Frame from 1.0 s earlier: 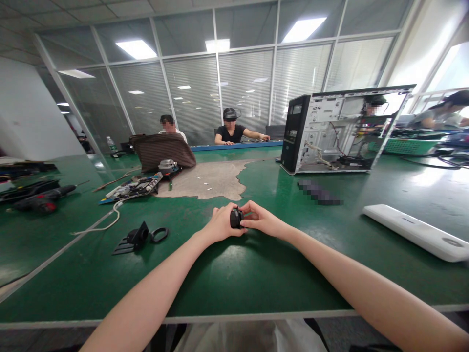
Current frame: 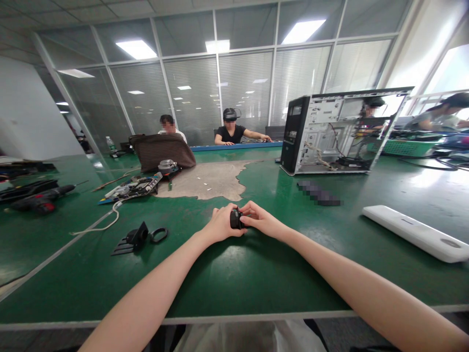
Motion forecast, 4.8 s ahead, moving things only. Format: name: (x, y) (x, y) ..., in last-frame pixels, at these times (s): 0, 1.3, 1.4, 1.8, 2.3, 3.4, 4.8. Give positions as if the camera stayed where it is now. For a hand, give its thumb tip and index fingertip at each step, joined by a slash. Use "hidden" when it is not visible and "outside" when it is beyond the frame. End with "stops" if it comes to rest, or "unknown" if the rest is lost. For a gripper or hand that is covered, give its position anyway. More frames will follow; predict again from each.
left hand: (246, 232)/(240, 211) (246, 233)/(241, 211) (247, 233)/(241, 211) (237, 215)/(242, 209) (237, 217)/(242, 210) (242, 225)/(245, 211) (242, 226)/(244, 210)
right hand: (242, 219)/(243, 214) (242, 220)/(242, 213) (242, 222)/(242, 214) (244, 226)/(245, 217) (245, 233)/(245, 218) (246, 227)/(245, 215) (244, 226)/(243, 216)

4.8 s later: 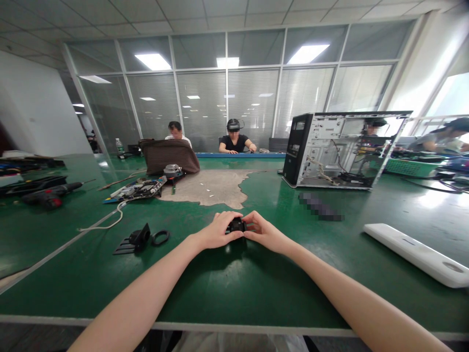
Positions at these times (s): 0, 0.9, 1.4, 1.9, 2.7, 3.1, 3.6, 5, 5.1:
left hand: (243, 234)/(246, 219) (243, 233)/(245, 219) (242, 234)/(245, 218) (242, 233)/(245, 218) (242, 234)/(245, 217) (242, 235)/(237, 222) (244, 247)/(244, 220) (244, 234)/(241, 216) (245, 237)/(241, 215)

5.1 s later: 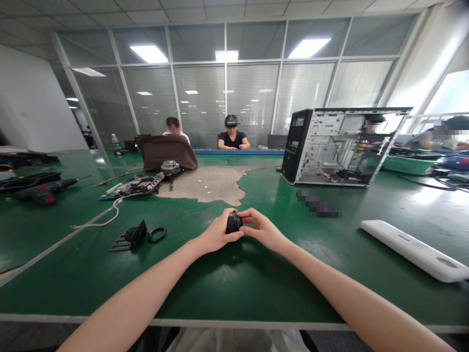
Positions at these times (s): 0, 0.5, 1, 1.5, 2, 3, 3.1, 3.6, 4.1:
left hand: (242, 233)/(239, 212) (240, 240)/(240, 214) stops

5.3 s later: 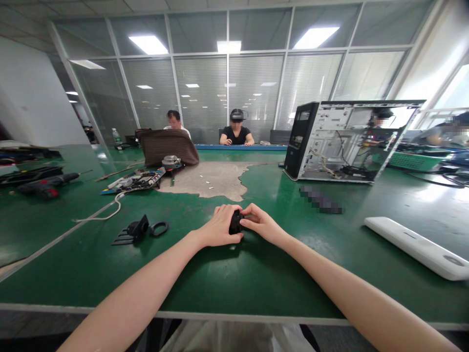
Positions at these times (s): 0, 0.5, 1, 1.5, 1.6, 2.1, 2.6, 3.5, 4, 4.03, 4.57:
left hand: (242, 236)/(244, 212) (242, 235)/(244, 211) (242, 235)/(244, 212) (242, 236)/(244, 212) (242, 236)/(244, 212) (241, 236)/(245, 212) (242, 235)/(244, 211) (242, 235)/(244, 212) (242, 236)/(244, 211) (242, 236)/(244, 211) (240, 225)/(245, 211)

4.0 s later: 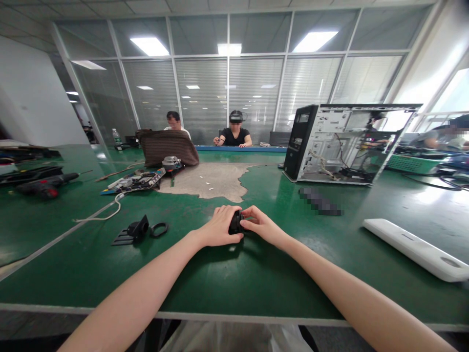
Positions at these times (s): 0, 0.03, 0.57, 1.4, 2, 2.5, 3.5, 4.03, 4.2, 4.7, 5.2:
left hand: (242, 236)/(244, 212) (242, 237)/(244, 212) (239, 226)/(244, 212) (240, 224)/(240, 213) (240, 224)/(242, 212) (246, 240)/(244, 212) unknown

